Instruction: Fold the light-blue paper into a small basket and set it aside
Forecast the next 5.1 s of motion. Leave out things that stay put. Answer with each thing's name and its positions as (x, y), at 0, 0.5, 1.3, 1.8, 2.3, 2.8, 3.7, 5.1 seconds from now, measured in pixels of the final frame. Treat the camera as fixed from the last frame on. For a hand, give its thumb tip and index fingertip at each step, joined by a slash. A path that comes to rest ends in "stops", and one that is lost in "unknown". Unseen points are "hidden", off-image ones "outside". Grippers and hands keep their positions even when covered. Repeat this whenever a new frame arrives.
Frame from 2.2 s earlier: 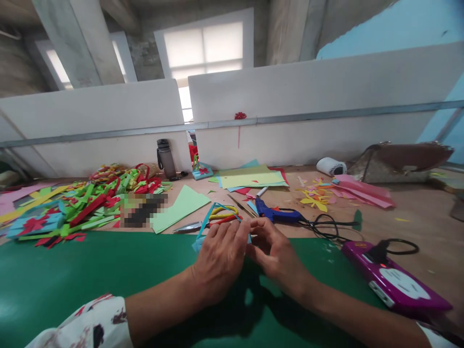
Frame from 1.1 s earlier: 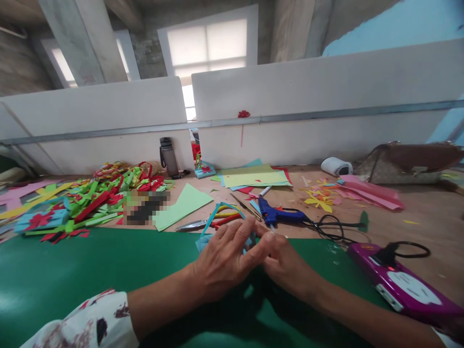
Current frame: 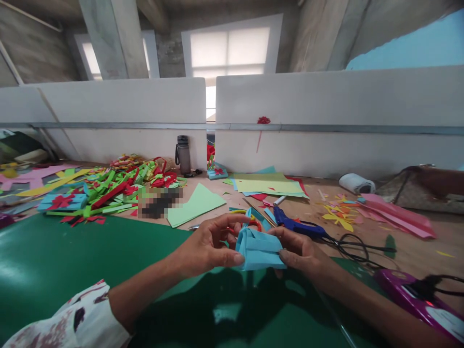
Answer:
left hand: (246, 264)/(250, 221) (244, 260)/(241, 239) (243, 250)/(234, 234) (241, 240)/(236, 237) (237, 240)/(240, 244) (235, 239)/(234, 244) (231, 240)/(227, 244) (230, 242)/(228, 242)
right hand: (278, 252)/(265, 240) (277, 251)/(265, 239) (276, 250)/(264, 236) (276, 249)/(267, 235) (279, 250)/(273, 232) (278, 247)/(272, 232) (277, 252)/(269, 237) (274, 252)/(265, 239)

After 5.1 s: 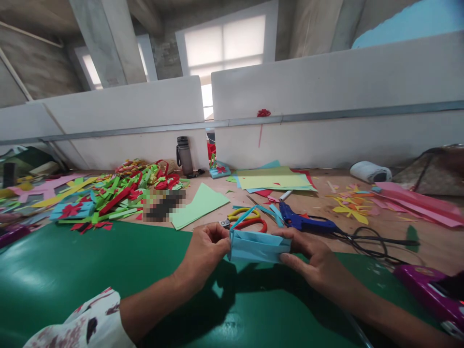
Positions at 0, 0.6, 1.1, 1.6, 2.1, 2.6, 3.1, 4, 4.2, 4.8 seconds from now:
left hand: (233, 243)/(230, 244) (231, 244)/(232, 243) (233, 242)/(235, 241) (238, 232)/(236, 231) (243, 248)/(241, 235) (245, 248)/(239, 219) (248, 241)/(256, 232) (253, 246)/(259, 236) (254, 242)/(261, 237) (253, 242)/(261, 234)
right hand: (280, 252)/(270, 238) (281, 254)/(268, 235) (280, 254)/(267, 235) (281, 248)/(272, 230) (284, 252)/(272, 231) (278, 262)/(264, 242) (276, 255)/(264, 244) (281, 257)/(267, 247) (288, 265)/(263, 248) (279, 253)/(266, 248)

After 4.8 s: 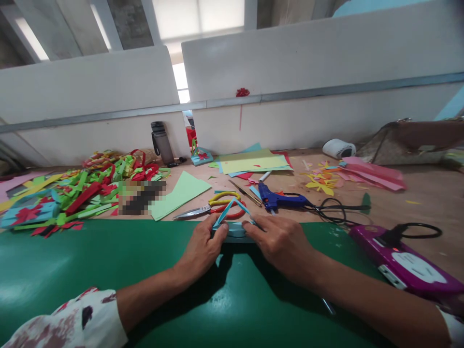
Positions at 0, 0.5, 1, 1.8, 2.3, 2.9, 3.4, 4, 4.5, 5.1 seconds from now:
light-blue paper basket: (235, 231) (234, 232) (232, 232) (230, 229) (228, 229) (239, 228) (235, 229) (235, 229) (226, 233) (225, 233)
left hand: (228, 222)/(237, 214) (227, 224)/(236, 211) (224, 227)/(223, 211) (218, 248)/(221, 240) (229, 249)/(231, 253) (238, 238)/(237, 238) (235, 246)/(237, 239) (226, 240)/(233, 236) (211, 228)/(224, 233) (214, 242)/(228, 221)
right hand: (253, 229)/(242, 226) (257, 236)/(241, 228) (255, 229)/(243, 226) (253, 230)/(246, 230) (252, 233)/(244, 230) (255, 230)/(242, 226) (248, 241)/(236, 226) (256, 239)/(238, 230) (259, 240)/(238, 233) (256, 235)/(239, 231)

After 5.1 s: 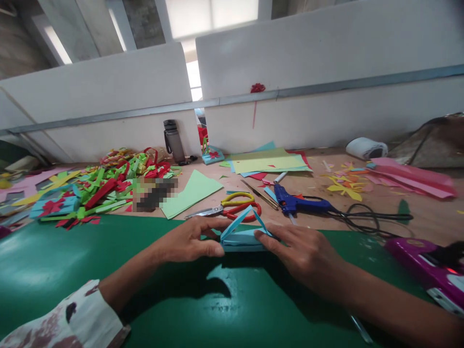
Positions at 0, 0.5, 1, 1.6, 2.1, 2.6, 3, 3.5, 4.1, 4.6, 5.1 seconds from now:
light-blue paper basket: (242, 239) (246, 237) (252, 236) (251, 237) (251, 237) (250, 236) (249, 237) (253, 242) (253, 244) (249, 233) (249, 233)
left hand: (232, 248)/(246, 226) (237, 230)/(246, 225) (238, 229)/(247, 223) (238, 230)/(247, 225) (236, 229)/(242, 233) (237, 228)/(245, 225) (237, 232)/(246, 226) (243, 250)/(248, 245) (238, 247)/(248, 251) (241, 227)/(236, 224) (241, 229)/(237, 229)
right hand: (277, 243)/(256, 237) (269, 239)/(256, 234) (271, 225)/(263, 215) (267, 229)/(261, 238) (268, 228)/(263, 235) (267, 229)/(255, 225) (262, 242)/(248, 231) (262, 240)/(248, 229) (260, 247)/(247, 231) (262, 238)/(256, 210) (263, 238)/(260, 201)

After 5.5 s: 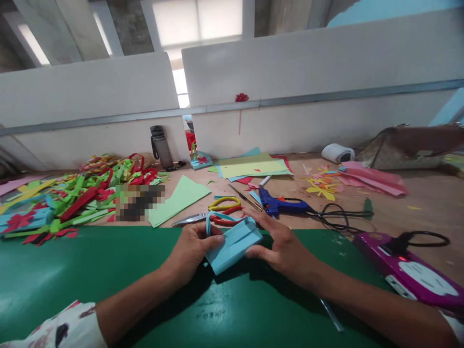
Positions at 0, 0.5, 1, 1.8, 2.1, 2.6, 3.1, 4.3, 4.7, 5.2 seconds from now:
light-blue paper basket: (233, 246) (234, 250) (236, 251) (235, 234) (234, 237) (193, 199) (193, 204) hidden (191, 204) (191, 204)
small red paper square: (246, 181) (246, 181) (246, 181) (246, 181) (246, 181) (246, 181) (246, 181) (253, 187) (251, 177) (256, 218)
left hand: (227, 239)/(222, 239) (228, 238)/(227, 241) (231, 242)/(228, 242) (225, 249)/(223, 215) (224, 250)/(224, 219) (190, 206)/(180, 190) (187, 208)/(183, 196) (248, 190)/(248, 184) (240, 187)/(240, 190) (241, 242)/(252, 237)
right hand: (246, 248)/(240, 209) (244, 254)/(237, 223) (245, 248)/(238, 224) (249, 241)/(243, 217) (250, 245)/(246, 225) (253, 239)/(248, 214) (256, 246)/(245, 220) (254, 246)/(251, 222) (254, 247)/(248, 224) (271, 227)/(259, 217)

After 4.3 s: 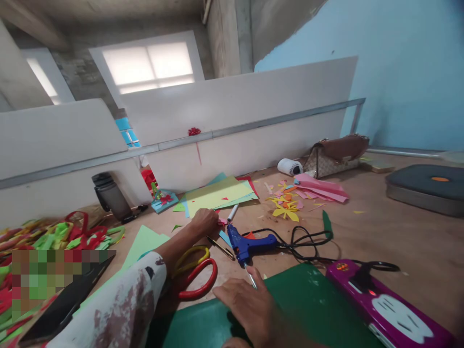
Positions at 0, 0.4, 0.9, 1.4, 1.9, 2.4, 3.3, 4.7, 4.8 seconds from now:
small red paper square: (220, 222) (212, 218) (209, 302) (199, 341) (209, 319) (203, 328) (210, 315) outside outside
left hand: (217, 226)/(216, 219) (202, 234)/(203, 237) outside/(208, 335) (195, 342)/(198, 321) outside (164, 341)/outside outside outside outside
right hand: outside/(212, 294) (218, 343)/(209, 299) (236, 294)/(219, 286) (218, 311)/(222, 330) (226, 300)/(226, 309) (224, 305)/(223, 315) (227, 293)/(225, 296) (227, 345)/outside outside

